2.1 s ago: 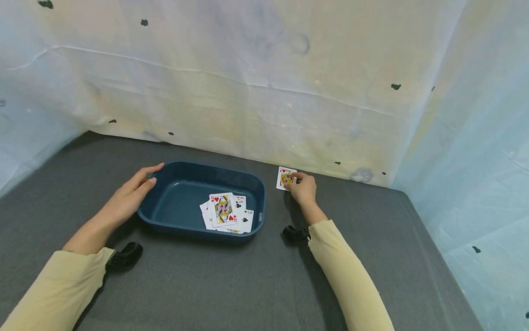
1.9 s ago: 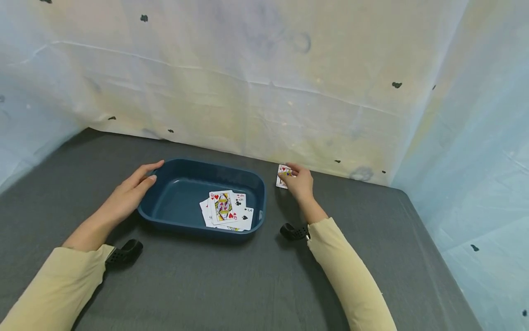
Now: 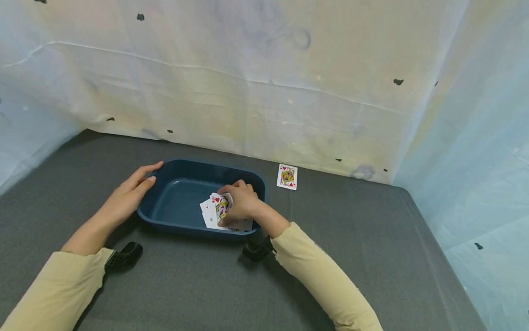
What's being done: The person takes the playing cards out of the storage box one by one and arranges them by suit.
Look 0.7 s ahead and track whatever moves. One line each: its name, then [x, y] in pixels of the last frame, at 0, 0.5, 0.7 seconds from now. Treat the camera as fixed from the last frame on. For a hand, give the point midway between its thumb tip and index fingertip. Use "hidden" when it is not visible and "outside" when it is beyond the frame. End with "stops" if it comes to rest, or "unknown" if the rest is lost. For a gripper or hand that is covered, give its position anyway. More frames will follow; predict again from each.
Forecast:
queen of hearts card: [223, 208] [223, 202] [225, 185]
right hand: [213, 208] [216, 189] [221, 174]

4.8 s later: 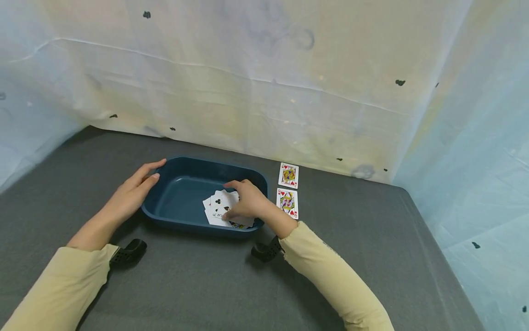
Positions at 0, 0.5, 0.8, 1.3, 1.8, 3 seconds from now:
king of hearts card: [229, 218] [219, 212] [212, 207] hidden hidden hidden
three of spades card: [227, 211] [224, 199] [224, 194] [215, 214] [215, 217] [183, 210]
right hand: [219, 200] [220, 200] [223, 194] [214, 211] [213, 212] [205, 209]

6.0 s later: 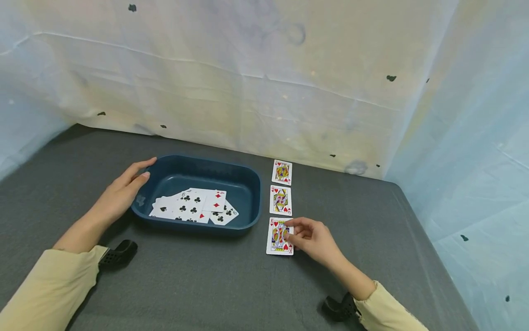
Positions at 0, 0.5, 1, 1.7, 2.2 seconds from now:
right hand: [282, 233] [279, 232] [270, 207] [217, 181] [204, 192]

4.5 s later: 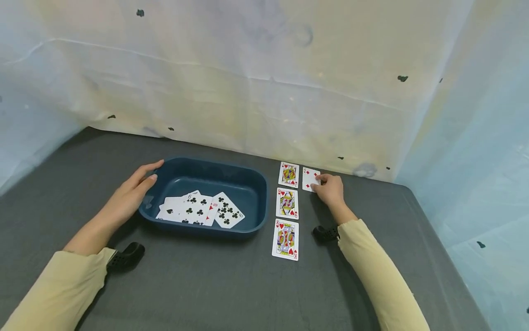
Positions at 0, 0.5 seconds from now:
right hand: [312, 181] [289, 164]

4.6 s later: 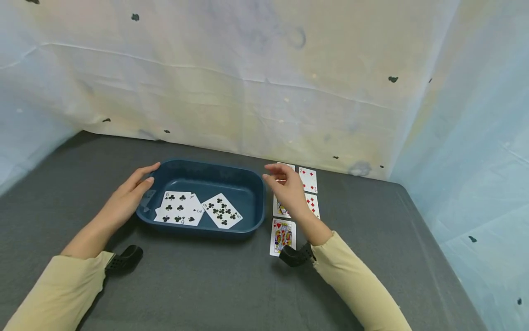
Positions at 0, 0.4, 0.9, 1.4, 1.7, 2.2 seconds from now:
three of spades card: [192, 212] [192, 212] [191, 212] [193, 210] [196, 210] [206, 198]
right hand: [261, 173] [204, 181] [181, 204] [184, 212] [189, 212] [206, 191]

